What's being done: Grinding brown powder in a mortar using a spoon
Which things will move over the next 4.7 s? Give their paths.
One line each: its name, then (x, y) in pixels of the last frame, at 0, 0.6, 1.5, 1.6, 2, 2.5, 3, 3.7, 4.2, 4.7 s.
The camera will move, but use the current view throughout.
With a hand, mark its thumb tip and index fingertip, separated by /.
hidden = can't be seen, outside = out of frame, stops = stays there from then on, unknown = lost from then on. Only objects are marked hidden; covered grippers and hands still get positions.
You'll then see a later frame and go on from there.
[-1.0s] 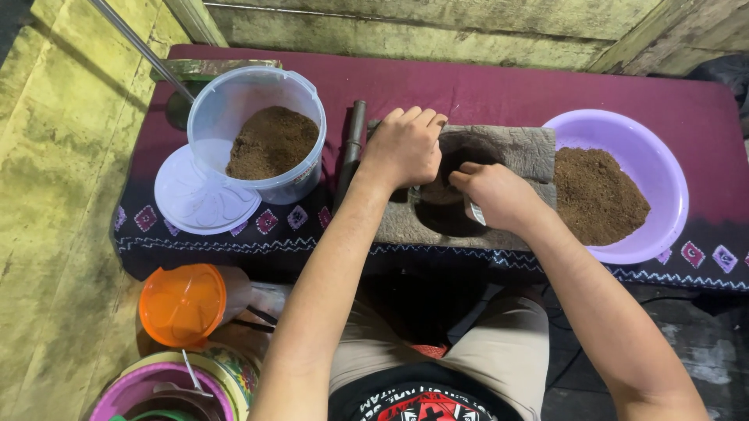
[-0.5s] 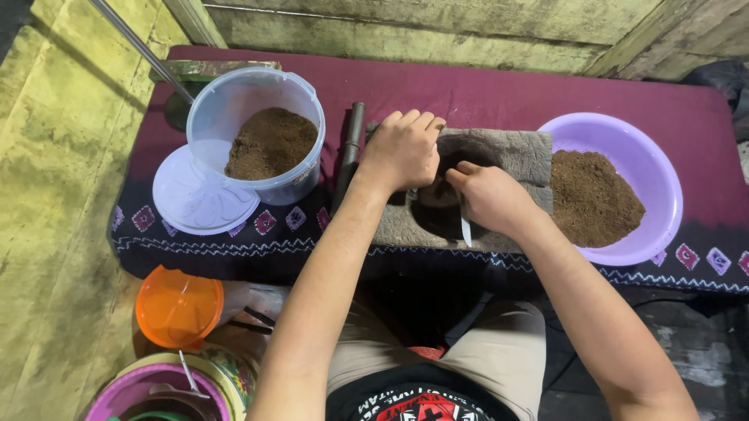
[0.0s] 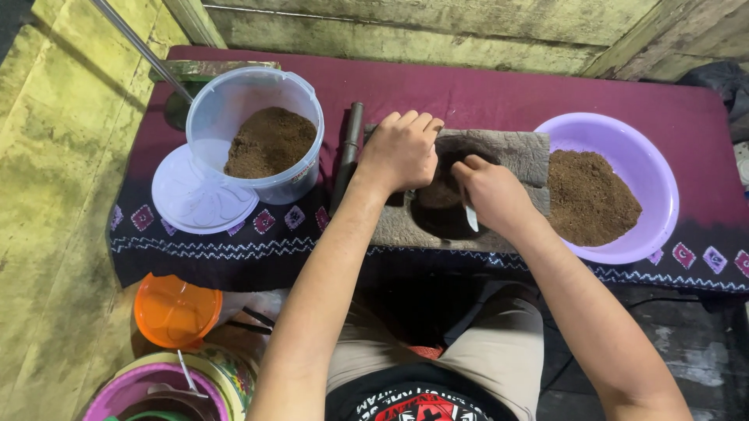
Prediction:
metal spoon: (467, 205) (461, 213) (459, 212) (460, 210) (454, 189) (447, 196) (458, 200) (455, 212) (455, 216) (457, 218)
right hand: (469, 192)/(463, 179) (466, 198)/(462, 187) (443, 193)/(444, 188) (446, 189)/(445, 184) (458, 174)/(453, 173) (447, 183)/(441, 184) (469, 204)/(461, 206) (480, 222)/(474, 219) (480, 227)/(481, 227) (487, 218)/(481, 226)

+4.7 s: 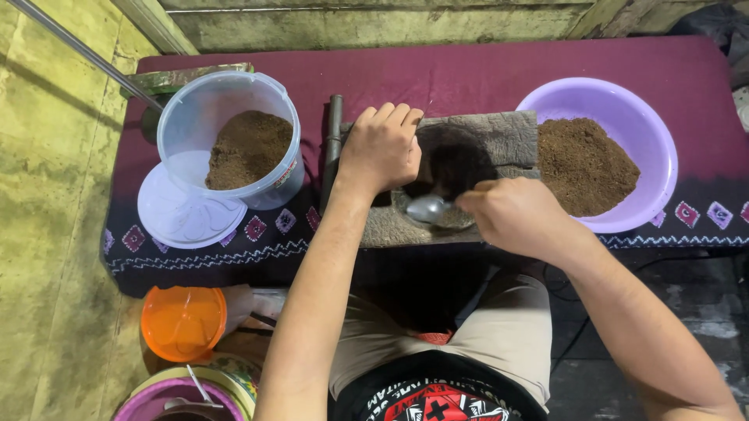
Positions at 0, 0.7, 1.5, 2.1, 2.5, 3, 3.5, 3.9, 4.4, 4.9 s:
metal spoon: (447, 208) (464, 194) (456, 203) (456, 208) (595, 176) (582, 187) (470, 180) (461, 184) (449, 173) (451, 183)
right hand: (477, 206)/(473, 213) (496, 207)/(485, 198) (474, 209)/(477, 205) (473, 222)/(468, 209) (607, 194)/(601, 178) (605, 208)/(592, 188) (469, 175)/(465, 169) (457, 176)/(444, 171) (463, 194)/(454, 185) (467, 201)/(463, 199)

